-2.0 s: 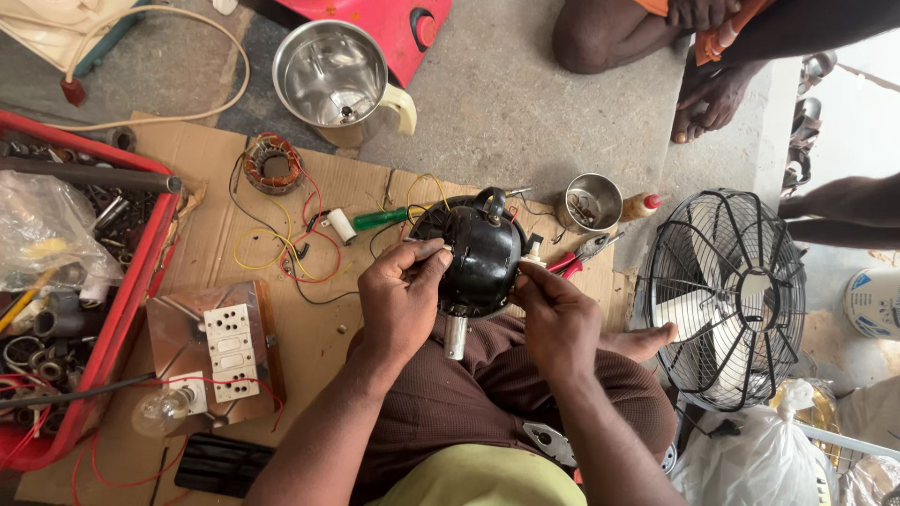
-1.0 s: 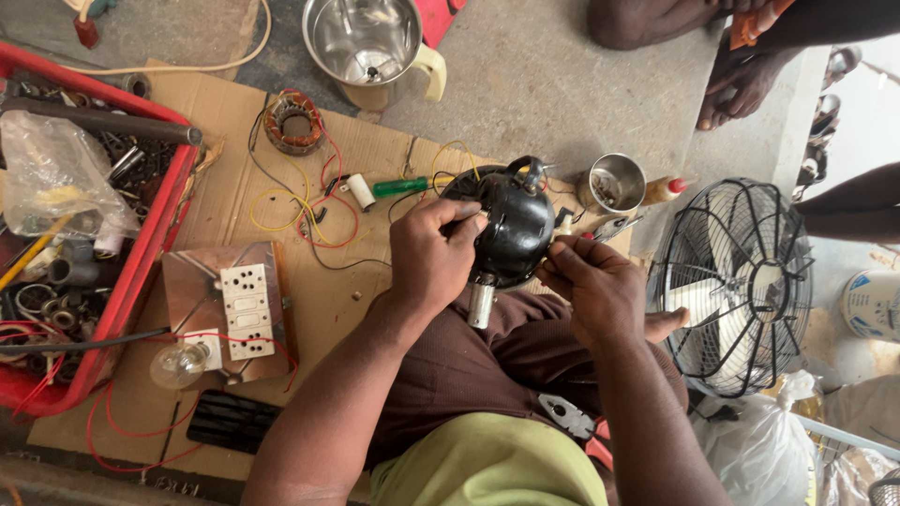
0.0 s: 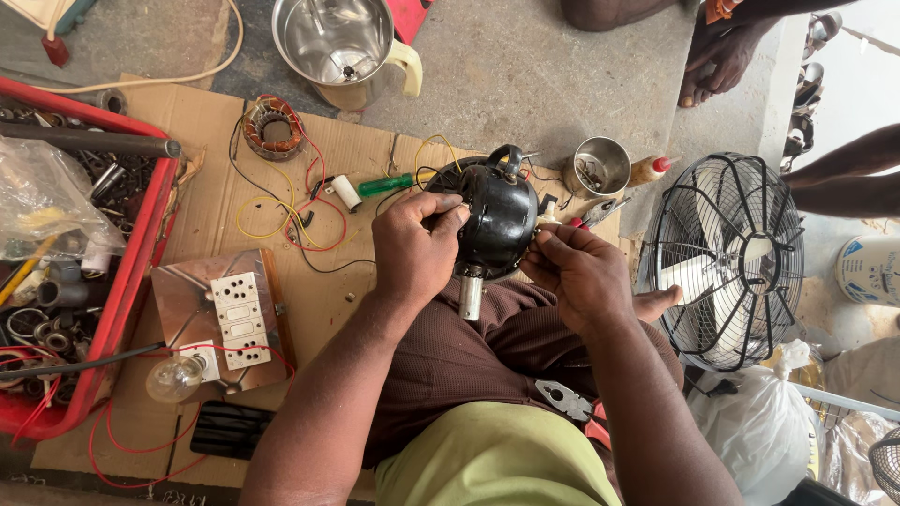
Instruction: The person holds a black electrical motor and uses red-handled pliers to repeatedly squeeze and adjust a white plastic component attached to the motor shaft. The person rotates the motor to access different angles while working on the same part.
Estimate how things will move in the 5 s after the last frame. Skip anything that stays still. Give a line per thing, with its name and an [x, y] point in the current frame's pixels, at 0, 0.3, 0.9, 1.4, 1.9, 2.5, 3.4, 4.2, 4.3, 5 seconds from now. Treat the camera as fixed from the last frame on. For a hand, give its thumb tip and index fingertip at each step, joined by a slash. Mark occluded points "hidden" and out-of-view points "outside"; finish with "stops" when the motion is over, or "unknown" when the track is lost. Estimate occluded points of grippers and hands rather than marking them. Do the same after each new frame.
black electric fan motor: [492, 219] [492, 219] [493, 220] [494, 221] [492, 219] [490, 193] [493, 195] [492, 200] [491, 201] [486, 190]
large red-handled pliers: [584, 413] [584, 413] [584, 413] [584, 413] [584, 413] [584, 413] [587, 300] [573, 294] [573, 296] [609, 289]
left hand: [463, 209]/[458, 199] [462, 208]/[457, 198] [462, 208]/[457, 199] [461, 208]/[455, 199] [457, 206]/[452, 200] [519, 237]/[458, 164] [501, 242]/[464, 149] [497, 249]/[457, 151] [497, 248]/[457, 150] [481, 262]/[462, 144]
right hand: [548, 233]/[536, 231] [550, 232]/[539, 230] [566, 217]/[545, 239] [553, 214]/[546, 221] [543, 233]/[530, 231] [629, 421]/[637, 426] [576, 371]/[584, 345] [595, 349]/[589, 340] [605, 353]/[598, 339] [628, 399]/[614, 394]

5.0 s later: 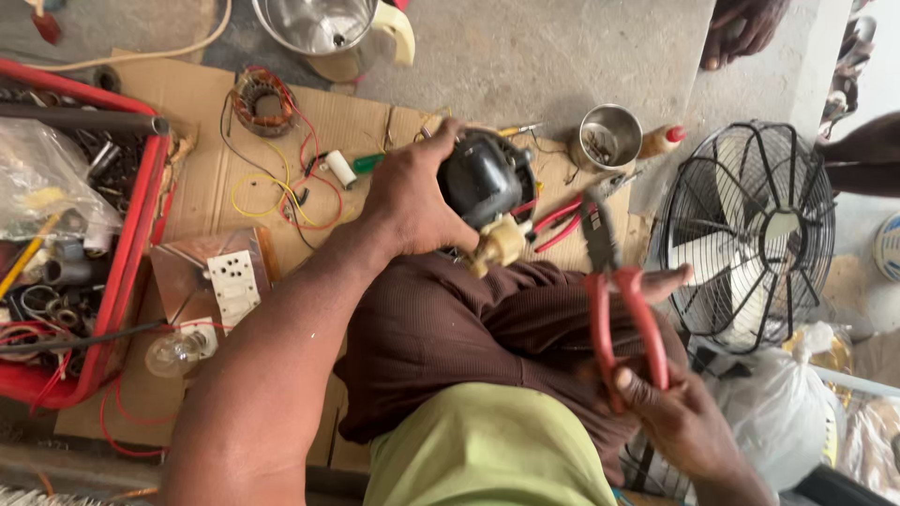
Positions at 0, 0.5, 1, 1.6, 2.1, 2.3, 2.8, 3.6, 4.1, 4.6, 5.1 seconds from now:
large red-handled pliers: [612, 281] [539, 312] [532, 307] [529, 314] [540, 317] [532, 311] [535, 312] [555, 306] [545, 306] [538, 315] [562, 302]
left hand: [476, 254]/[457, 133] [462, 246]/[455, 121] [464, 247]/[459, 124] [470, 244]/[459, 126] [479, 244]/[462, 126] [469, 242]/[455, 133] [466, 239]/[454, 133] [471, 248]/[457, 135] stops
right hand: [630, 394]/[617, 388] [581, 401]/[540, 373] [580, 394]/[543, 384] [591, 397]/[571, 409] [597, 380]/[572, 395] [579, 400]/[554, 407] [566, 407]/[550, 403] [565, 403]/[573, 375] [563, 392]/[552, 398] [606, 410]/[581, 431] [572, 397]/[577, 376]

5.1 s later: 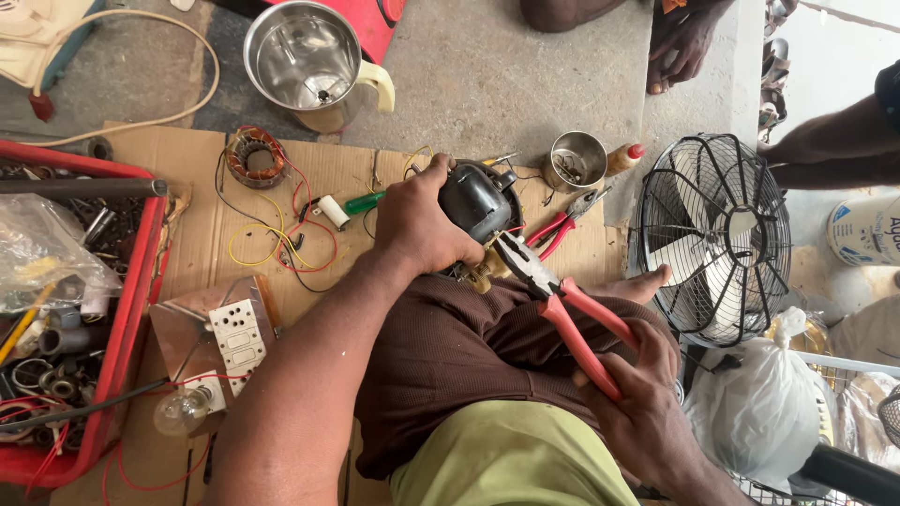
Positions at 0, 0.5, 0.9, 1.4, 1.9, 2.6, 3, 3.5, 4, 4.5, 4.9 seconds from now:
black electric fan motor: [475, 204] [475, 201] [474, 202] [476, 200] [475, 204] [475, 200] [462, 219] stops
large red-handled pliers: [560, 299] [546, 306] [549, 318] [557, 297] [550, 304] [540, 305] [542, 310] [559, 309] [556, 319] [547, 317] [549, 310]
left hand: [474, 255]/[440, 152] [474, 254]/[438, 151] [474, 251]/[441, 149] [471, 255]/[437, 153] [472, 256]/[443, 153] [476, 248]/[450, 152] [445, 179]/[449, 173] [446, 175]/[446, 174] stops
right hand: [581, 389]/[583, 368] [597, 381]/[571, 394] [595, 404]/[571, 397] [576, 384]/[581, 369] [576, 384]/[577, 381] [608, 356]/[597, 387] [596, 385]/[581, 400] [596, 377]/[592, 354] [614, 397]/[593, 392] [613, 384]/[587, 378] [611, 392]/[595, 385]

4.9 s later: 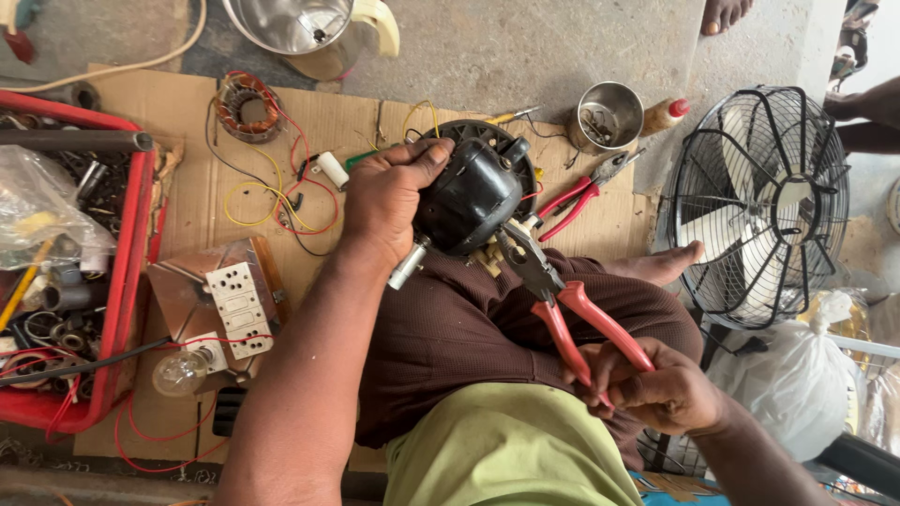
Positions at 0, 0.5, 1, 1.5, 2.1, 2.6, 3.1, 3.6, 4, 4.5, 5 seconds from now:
large red-handled pliers: [560, 301] [567, 298] [565, 305] [558, 316] [610, 384] [610, 381] [560, 320] [561, 313] [587, 303] [594, 399] [594, 399]
right hand: [620, 396]/[603, 387] [616, 382]/[598, 354] [620, 405]/[603, 387] [651, 417]/[623, 411] [664, 468]/[650, 456] [677, 481]/[648, 456] [622, 424]/[604, 399] [649, 418]/[614, 388] [642, 398]/[627, 375] [684, 378]/[679, 368] [521, 229]/[507, 244]

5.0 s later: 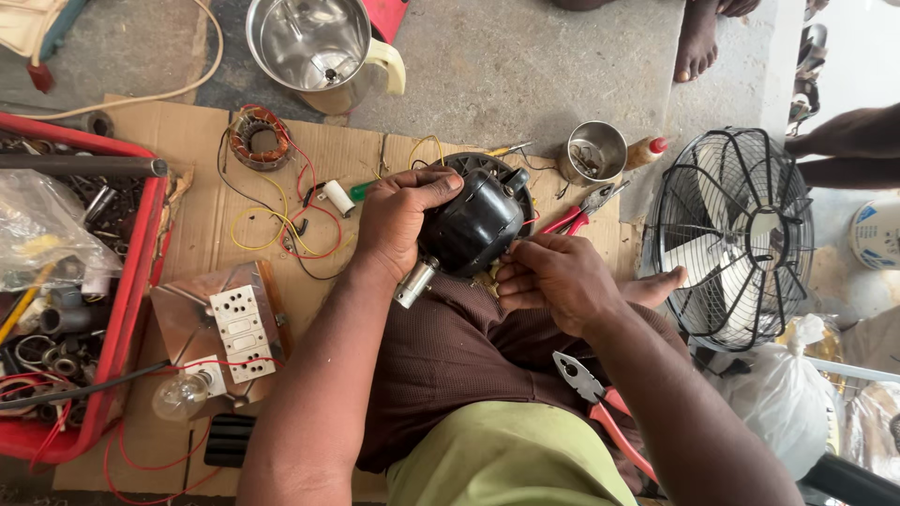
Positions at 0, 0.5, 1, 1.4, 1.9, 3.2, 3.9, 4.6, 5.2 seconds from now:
right hand: [519, 245]/[506, 259] [517, 250]/[514, 248] [521, 246]/[516, 241] [510, 258]/[515, 245] [516, 246]/[521, 245] [514, 259]/[521, 244] [512, 254]/[514, 249] [509, 263]/[523, 251] [515, 253]/[514, 251]

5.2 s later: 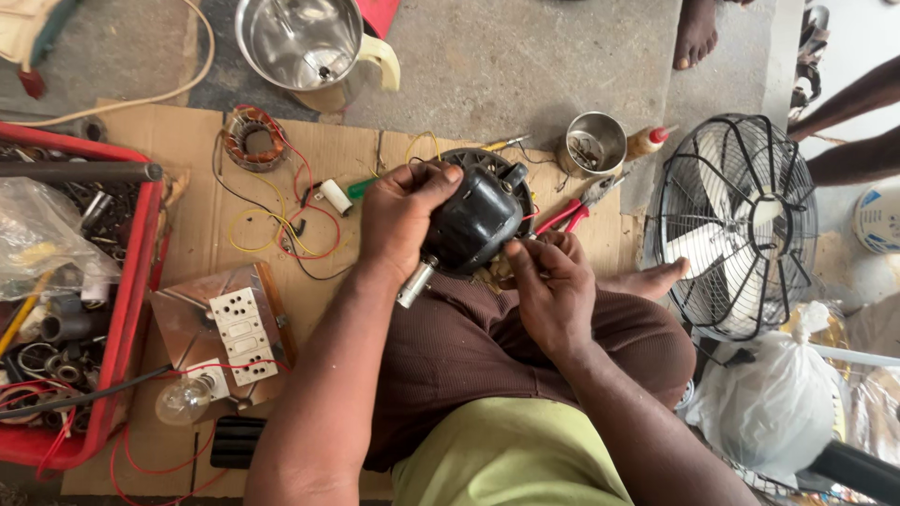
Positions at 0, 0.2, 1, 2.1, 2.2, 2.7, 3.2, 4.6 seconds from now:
black electric fan motor: [474, 218] [474, 221] [473, 216] [486, 213] [486, 216] [489, 211] [487, 212] [493, 203]
large red-handled pliers: hidden hidden hidden [602, 399] [600, 399] [593, 294] [582, 295] [685, 341]
left hand: [454, 177]/[450, 180] [450, 184]/[452, 176] [451, 173]/[451, 174] [506, 267]/[450, 163] [507, 271]/[453, 168] [521, 261]/[452, 175] [517, 255]/[452, 173] [498, 263]/[463, 167]
right hand: [514, 252]/[513, 249] [508, 258]/[516, 251] [513, 250]/[512, 244] [633, 454]/[631, 464] [644, 459]/[630, 455] [603, 354]/[606, 330] [602, 358]/[595, 328] [662, 403]/[644, 396]

